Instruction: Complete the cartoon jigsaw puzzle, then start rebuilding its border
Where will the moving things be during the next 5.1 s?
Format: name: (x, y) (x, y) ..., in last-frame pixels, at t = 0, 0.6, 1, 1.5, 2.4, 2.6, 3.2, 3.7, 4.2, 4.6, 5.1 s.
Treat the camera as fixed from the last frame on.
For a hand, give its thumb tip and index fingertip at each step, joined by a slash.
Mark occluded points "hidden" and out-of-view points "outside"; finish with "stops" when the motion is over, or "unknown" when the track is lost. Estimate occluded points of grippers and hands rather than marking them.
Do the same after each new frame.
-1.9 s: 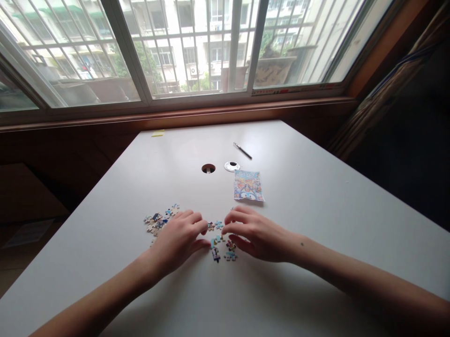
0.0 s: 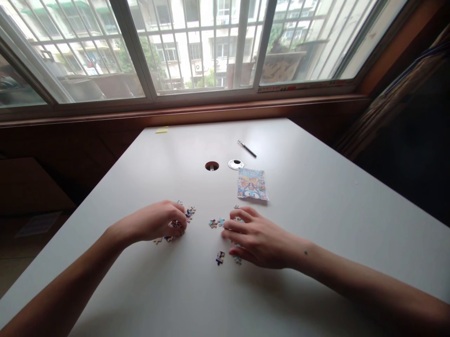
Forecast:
pink and blue puzzle piece: hidden (211, 232) (209, 236) (209, 235) (229, 239) (229, 239) (229, 239) (229, 239) (229, 239) hidden hidden
navy and yellow puzzle piece: hidden hidden hidden hidden hidden hidden (198, 236) (210, 245) stops
multicolored puzzle piece: hidden hidden hidden hidden hidden hidden hidden hidden (191, 210) (191, 210) (201, 215)
left hand: (183, 232)/(184, 238) (210, 233)/(210, 242) (205, 235)/(213, 235) (204, 245)/(205, 247) (175, 235)/(180, 235) (173, 243)/(187, 231) (196, 239)/(198, 241) (190, 215)/(197, 207) (190, 212)/(192, 213) (231, 256)/(235, 263) (202, 215)/(205, 213)
right hand: (231, 252)/(224, 240) (231, 237)/(239, 238) (232, 236)/(238, 239) (238, 216)/(245, 224) (246, 205)/(243, 207) (245, 207)/(243, 208) (243, 207)/(242, 210) (243, 208)/(241, 211) (242, 209)/(241, 214) (230, 263)/(232, 252) (242, 209)/(235, 209)

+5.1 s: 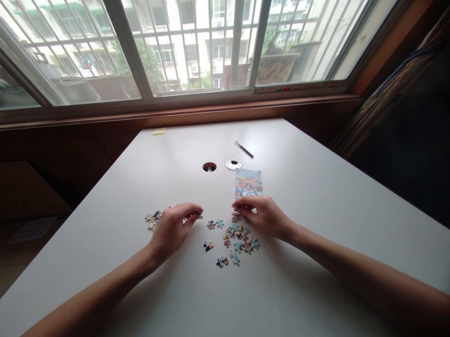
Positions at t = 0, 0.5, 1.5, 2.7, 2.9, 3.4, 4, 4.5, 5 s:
multicolored puzzle piece: (200, 216) (205, 221) (210, 224) hidden hidden hidden hidden hidden hidden
pink patterned puzzle piece: hidden hidden hidden hidden hidden hidden hidden (196, 219) (205, 238)
left hand: (200, 216)/(204, 214) (201, 220)/(205, 220) (200, 227)/(207, 233) (202, 216)/(206, 218) (201, 214)/(207, 219) (237, 275)/(229, 226) (183, 215)/(189, 204) (195, 220)/(202, 225) (180, 206)/(185, 204)
right hand: (240, 209)/(234, 209) (241, 207)/(236, 208) (236, 218)/(224, 211) (233, 227)/(222, 221) (233, 226)/(222, 221) (243, 205)/(237, 207) (245, 202)/(240, 206) unknown

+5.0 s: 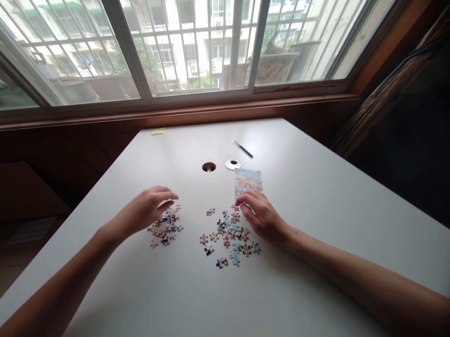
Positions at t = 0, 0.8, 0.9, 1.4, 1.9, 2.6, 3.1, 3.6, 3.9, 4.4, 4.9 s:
orange and pink puzzle piece: hidden (174, 205) (179, 206) (200, 222) stops
yellowish puzzle piece: hidden hidden hidden hidden hidden hidden (194, 228) (194, 228) (193, 228) (199, 292) (201, 326)
left hand: (179, 208)/(183, 205) (177, 208)/(177, 209) (178, 208)/(180, 206) (196, 221)/(202, 226) (195, 219)/(200, 224) (188, 208)/(191, 209) (190, 222)/(191, 223) (192, 212)/(192, 214) (196, 229)/(194, 230) (188, 225)/(186, 233) (197, 303)/(197, 299)

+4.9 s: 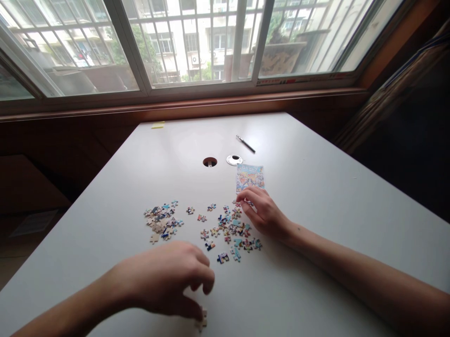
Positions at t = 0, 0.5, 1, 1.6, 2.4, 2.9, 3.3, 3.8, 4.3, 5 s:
yellowish puzzle piece: (202, 319) (189, 240) (191, 233) (194, 225) hidden hidden hidden hidden hidden hidden
teal patterned puzzle piece: (190, 211) (190, 211) (200, 209) hidden hidden hidden hidden hidden hidden hidden
left hand: (197, 297)/(198, 293) (190, 240)/(190, 247) (203, 229)/(207, 222) (175, 212)/(184, 220) (186, 219)/(195, 220) (176, 217)/(174, 224) (181, 217)/(181, 216) (193, 218)/(194, 218) (191, 221)/(196, 224) (166, 221)/(162, 223)

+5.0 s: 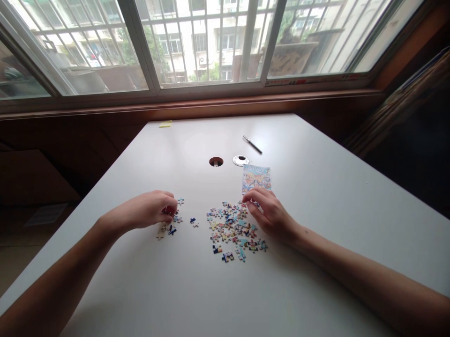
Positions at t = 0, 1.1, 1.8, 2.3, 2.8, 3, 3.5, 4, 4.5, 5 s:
coral red puzzle piece: hidden (197, 207) (197, 207) (197, 207) (208, 208) (208, 208) (208, 208) (208, 208) (208, 208) hidden
bright blue puzzle piece: hidden hidden hidden hidden (174, 204) (178, 208) (192, 211) (192, 211) (192, 211) hidden
dark navy puzzle piece: hidden hidden hidden hidden hidden hidden hidden (179, 209) (190, 222) (190, 222)
left hand: (173, 218)/(169, 220) (189, 225)/(184, 233) (194, 228)/(189, 230) (189, 216)/(186, 213) (172, 203)/(182, 208) (173, 206)/(181, 215) (164, 204)/(166, 205) (180, 211)/(179, 212) (180, 213)/(180, 214) (164, 203)/(161, 204)

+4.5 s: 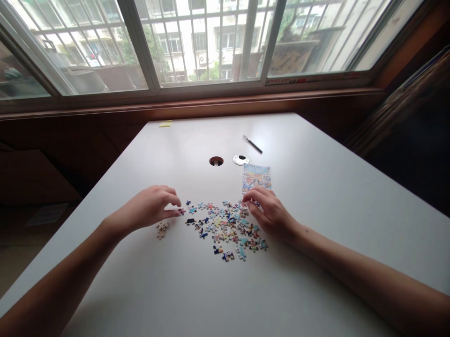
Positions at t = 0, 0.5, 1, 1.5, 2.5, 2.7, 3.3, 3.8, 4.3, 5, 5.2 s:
dark multicolored puzzle piece: hidden hidden (175, 204) (185, 206) (185, 206) (185, 206) (185, 206) (185, 206) (185, 206) hidden hidden
blue and white puzzle piece: hidden hidden hidden hidden hidden hidden hidden hidden (162, 225) (181, 229) (188, 245)
left hand: (180, 212)/(180, 213) (164, 202)/(161, 204) (176, 203)/(173, 206) (162, 210)/(161, 212) (161, 208)/(162, 210) (163, 202)/(166, 203) (164, 195)/(162, 195) (172, 211)/(171, 216) (158, 227)/(156, 226) (175, 215)/(176, 219) (165, 214)/(164, 217)

